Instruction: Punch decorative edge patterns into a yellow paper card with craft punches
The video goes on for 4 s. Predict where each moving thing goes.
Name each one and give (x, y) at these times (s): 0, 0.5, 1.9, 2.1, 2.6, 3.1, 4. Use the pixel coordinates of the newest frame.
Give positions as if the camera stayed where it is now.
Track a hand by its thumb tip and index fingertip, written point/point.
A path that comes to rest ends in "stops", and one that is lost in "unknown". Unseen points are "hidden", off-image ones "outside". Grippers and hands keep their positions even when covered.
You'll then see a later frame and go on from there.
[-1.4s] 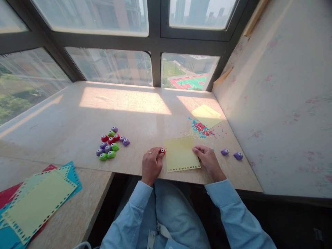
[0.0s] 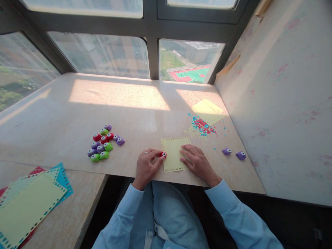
left hand: (164, 156)/(164, 153) (163, 154)/(162, 151) (165, 145)/(152, 156) (167, 147)/(151, 155) (168, 149)/(152, 154) (168, 150)/(154, 154) (170, 149)/(155, 154)
right hand: (182, 158)/(179, 152) (182, 159)/(179, 153) (194, 150)/(190, 147) (196, 149)/(192, 147) (195, 150)/(192, 148) (194, 151)/(190, 149) (192, 153)/(187, 151)

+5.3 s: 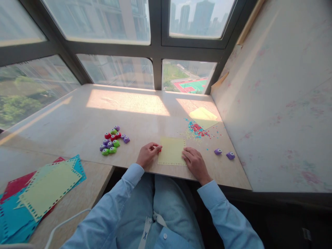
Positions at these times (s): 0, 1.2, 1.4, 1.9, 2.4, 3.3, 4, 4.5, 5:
red craft punch: (158, 148) (159, 151) (158, 149) (157, 146) (151, 145) stops
left hand: (161, 146)/(159, 147) (157, 154)/(160, 149) (158, 152)/(160, 147) (157, 149)/(158, 144) (153, 147)/(151, 143) (166, 155)/(165, 155) (169, 158)/(168, 156) (159, 155)/(158, 153) (163, 149)/(164, 153)
right hand: (184, 156)/(180, 154) (179, 159)/(177, 152) (179, 159)/(177, 152) (179, 160)/(177, 153) (179, 159)/(177, 152) (181, 157)/(177, 152) (167, 166)/(168, 154) (169, 161)/(168, 156) (169, 162)/(168, 156)

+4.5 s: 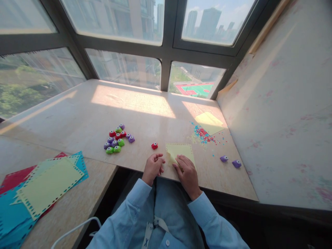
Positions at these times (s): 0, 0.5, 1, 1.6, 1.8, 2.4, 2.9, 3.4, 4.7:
left hand: (165, 158)/(163, 156) (168, 152)/(170, 156) (169, 153)/(170, 155) (170, 153)/(170, 156) (173, 154)/(171, 158) (180, 158)/(180, 162) (180, 159)/(181, 162) (180, 159)/(181, 162) (175, 154)/(175, 158)
right hand: (175, 165)/(173, 160) (174, 165)/(174, 159) (172, 167)/(174, 159) (173, 167)/(174, 159) (173, 167)/(174, 158) (180, 162)/(178, 164) (183, 162)/(180, 166) stops

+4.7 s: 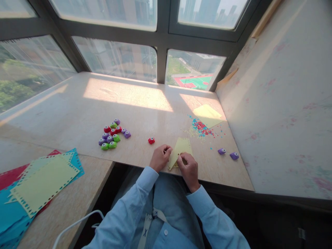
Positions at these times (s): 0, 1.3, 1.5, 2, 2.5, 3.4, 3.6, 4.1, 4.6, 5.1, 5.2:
yellow paper card with punched edges: (181, 151) (179, 149) (179, 149) (179, 149) (179, 149) (182, 148) (183, 148) (182, 148) (183, 145) (182, 139) (182, 137)
left hand: (172, 148)/(173, 152) (179, 152)/(179, 154) (180, 152)/(180, 155) (181, 154)/(183, 155) (182, 151)/(184, 152) (166, 150)/(165, 150) (164, 151)/(163, 151) (163, 153)/(163, 154) stops
right hand: (179, 157)/(178, 160) (182, 155)/(179, 152) (183, 156)/(178, 153) (185, 157)/(180, 153) (187, 154)/(183, 150) (196, 151)/(193, 151) (198, 151)/(194, 151) (201, 149)/(197, 153) (205, 143)/(200, 144) (202, 142)/(199, 143) (202, 142)/(199, 143)

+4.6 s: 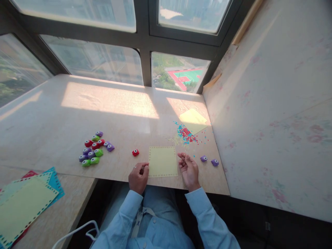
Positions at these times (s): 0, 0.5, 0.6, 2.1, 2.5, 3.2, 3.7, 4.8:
red craft punch: (135, 153) (135, 153) (135, 153) (135, 153) (135, 153) (135, 146) (151, 156) (176, 152)
yellow paper card with punched edges: (163, 161) (160, 159) (159, 158) (137, 135) (137, 135) (137, 135) (137, 135) (152, 147)
left hand: (146, 166)/(148, 165) (146, 166)/(149, 166) (146, 166)/(149, 166) (143, 167)/(147, 167) (135, 157)/(133, 151) (137, 148)/(134, 146) (148, 158)/(147, 157) (168, 166)/(165, 153)
right hand: (186, 155)/(182, 154) (183, 154)/(182, 153) (183, 154)/(182, 153) (184, 148)/(183, 150) (173, 154)/(173, 154) (163, 152)/(164, 150) (147, 157)/(150, 152) (175, 154)/(174, 149)

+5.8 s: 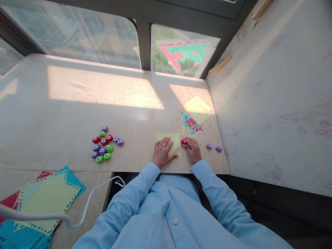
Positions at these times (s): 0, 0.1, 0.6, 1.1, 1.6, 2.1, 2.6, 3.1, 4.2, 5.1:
left hand: (178, 156)/(174, 144) (178, 156)/(174, 144) (178, 156)/(174, 143) (179, 155)/(175, 142) (176, 156)/(174, 143) (176, 154)/(175, 142) (176, 154)/(175, 143) (160, 140)/(160, 132) stops

